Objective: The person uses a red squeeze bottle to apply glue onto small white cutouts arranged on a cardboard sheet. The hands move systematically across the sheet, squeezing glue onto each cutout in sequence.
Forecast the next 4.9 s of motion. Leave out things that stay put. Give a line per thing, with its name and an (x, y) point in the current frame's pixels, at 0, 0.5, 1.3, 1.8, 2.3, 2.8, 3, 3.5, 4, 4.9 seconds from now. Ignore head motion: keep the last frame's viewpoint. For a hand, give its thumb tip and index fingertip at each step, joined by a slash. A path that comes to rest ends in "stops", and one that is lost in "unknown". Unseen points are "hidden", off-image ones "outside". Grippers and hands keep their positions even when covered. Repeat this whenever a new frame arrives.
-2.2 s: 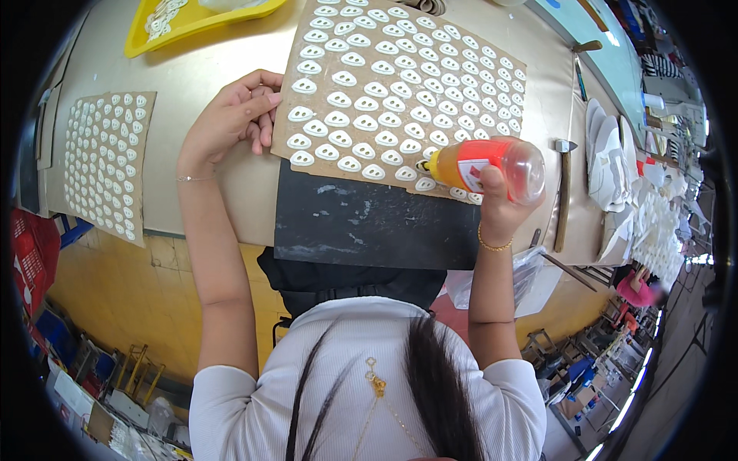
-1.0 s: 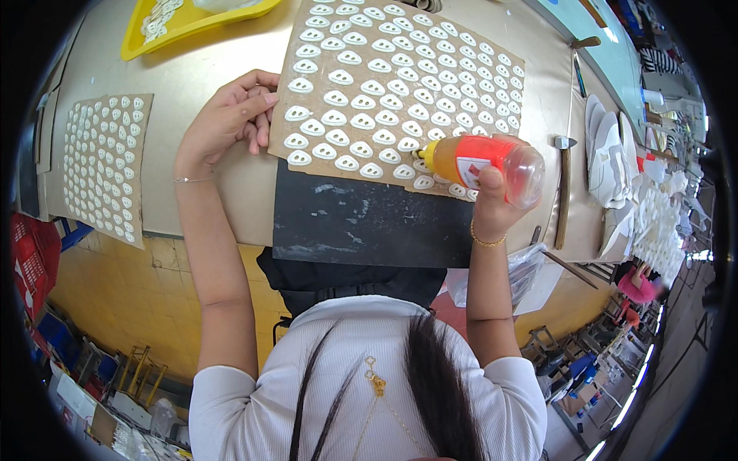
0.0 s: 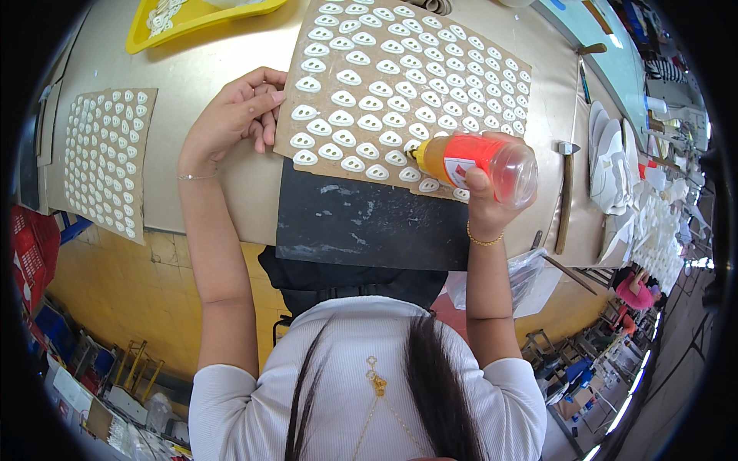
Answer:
red squeeze glue bottle with yellow cap: (476, 165) (491, 164) (473, 151) (480, 135) (496, 147) (495, 131) (485, 125) (488, 118) (500, 130) (486, 110)
right hand: (455, 166)/(487, 136) (470, 161)/(501, 142) (447, 148)/(480, 122) (453, 133)/(488, 113) (476, 139)/(505, 126) (481, 121)/(505, 108) (468, 117)/(494, 103) (469, 110)/(497, 94) (480, 120)/(508, 108) (462, 101)/(492, 86)

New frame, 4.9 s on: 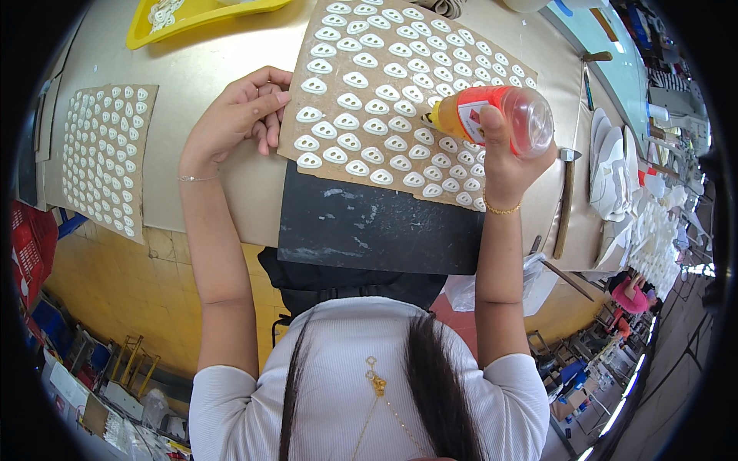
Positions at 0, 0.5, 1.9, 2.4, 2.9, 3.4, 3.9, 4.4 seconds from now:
red squeeze glue bottle with yellow cap: (494, 119) (510, 138) (508, 104) (524, 111) (508, 104) (514, 90) (518, 105) (518, 89)
right hand: (470, 109)/(499, 94) (492, 129)/(522, 114) (485, 93)/(513, 84) (517, 99)/(535, 93) (487, 94)/(516, 85) (498, 77)/(517, 70) (515, 91)/(526, 85) (514, 75)/(527, 70)

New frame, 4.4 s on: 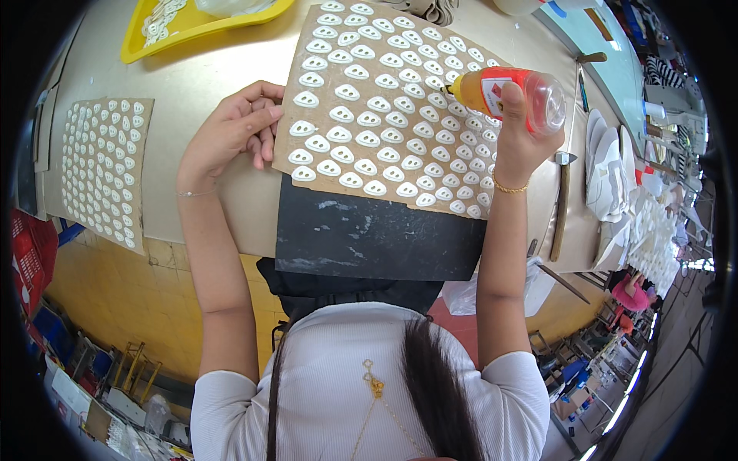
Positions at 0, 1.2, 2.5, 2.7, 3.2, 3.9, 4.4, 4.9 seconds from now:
red squeeze glue bottle with yellow cap: (510, 97) (509, 90) (522, 105) (514, 100) (527, 104) (529, 113) (519, 122) (512, 118)
right hand: (506, 83)/(519, 77) (505, 74)/(517, 70) (521, 90)/(527, 86) (508, 84)/(521, 82) (530, 87)/(537, 86) (525, 96)/(536, 92) (510, 108)/(527, 103) (508, 105)/(521, 97)

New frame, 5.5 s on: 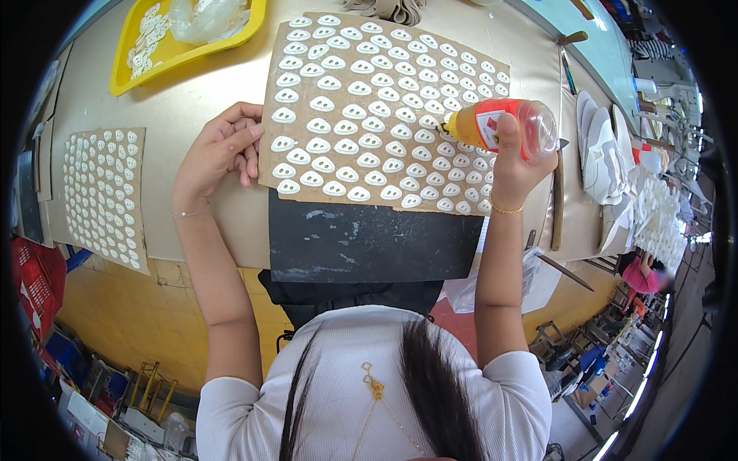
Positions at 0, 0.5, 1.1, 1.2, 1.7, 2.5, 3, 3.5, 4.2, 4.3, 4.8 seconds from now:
red squeeze glue bottle with yellow cap: (503, 127) (489, 126) (498, 136) (499, 140) (491, 125) (482, 138) (484, 141) (496, 159) (482, 166) (483, 166) (488, 159)
right hand: (496, 114)/(509, 106) (477, 115)/(496, 103) (490, 122)/(507, 113) (491, 128)/(508, 118) (486, 112)/(501, 103) (470, 130)/(491, 118) (470, 132)/(491, 118) (489, 150)/(504, 139) (471, 158)/(493, 142) (469, 159)/(491, 142) (473, 150)/(494, 137)

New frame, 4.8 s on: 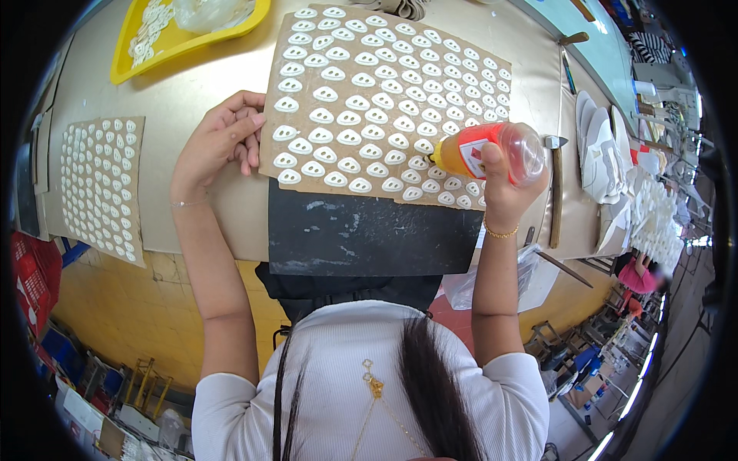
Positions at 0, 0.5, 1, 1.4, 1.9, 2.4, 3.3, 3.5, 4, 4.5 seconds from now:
red squeeze glue bottle with yellow cap: (490, 152) (485, 172) (496, 165) (470, 165) (485, 173) (474, 188) (470, 190) (479, 189) (478, 206) (467, 207)
right hand: (476, 143)/(496, 131) (471, 167)/(493, 151) (494, 162)/(508, 142) (454, 163)/(477, 143) (470, 167)/(491, 151) (453, 190)/(481, 165) (447, 193)/(476, 165) (455, 190)/(482, 165) (458, 210)/(485, 185) (452, 210)/(481, 182)

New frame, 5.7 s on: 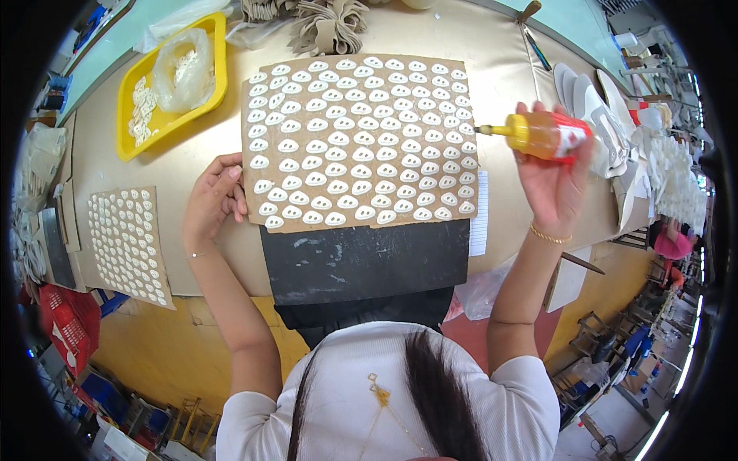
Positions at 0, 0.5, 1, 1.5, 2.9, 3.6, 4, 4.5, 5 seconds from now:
red squeeze glue bottle with yellow cap: (544, 135) (454, 65) (424, 58) (451, 67) (465, 86) (453, 92) (451, 94) (470, 108) (460, 115)
right hand: (597, 143)/(560, 109) (438, 60)/(447, 46) (395, 64)/(415, 43) (425, 68)/(445, 50) (443, 86)/(461, 69) (426, 99)/(446, 76) (425, 98)/(443, 76) (449, 109)/(467, 90) (434, 119)/(454, 97)

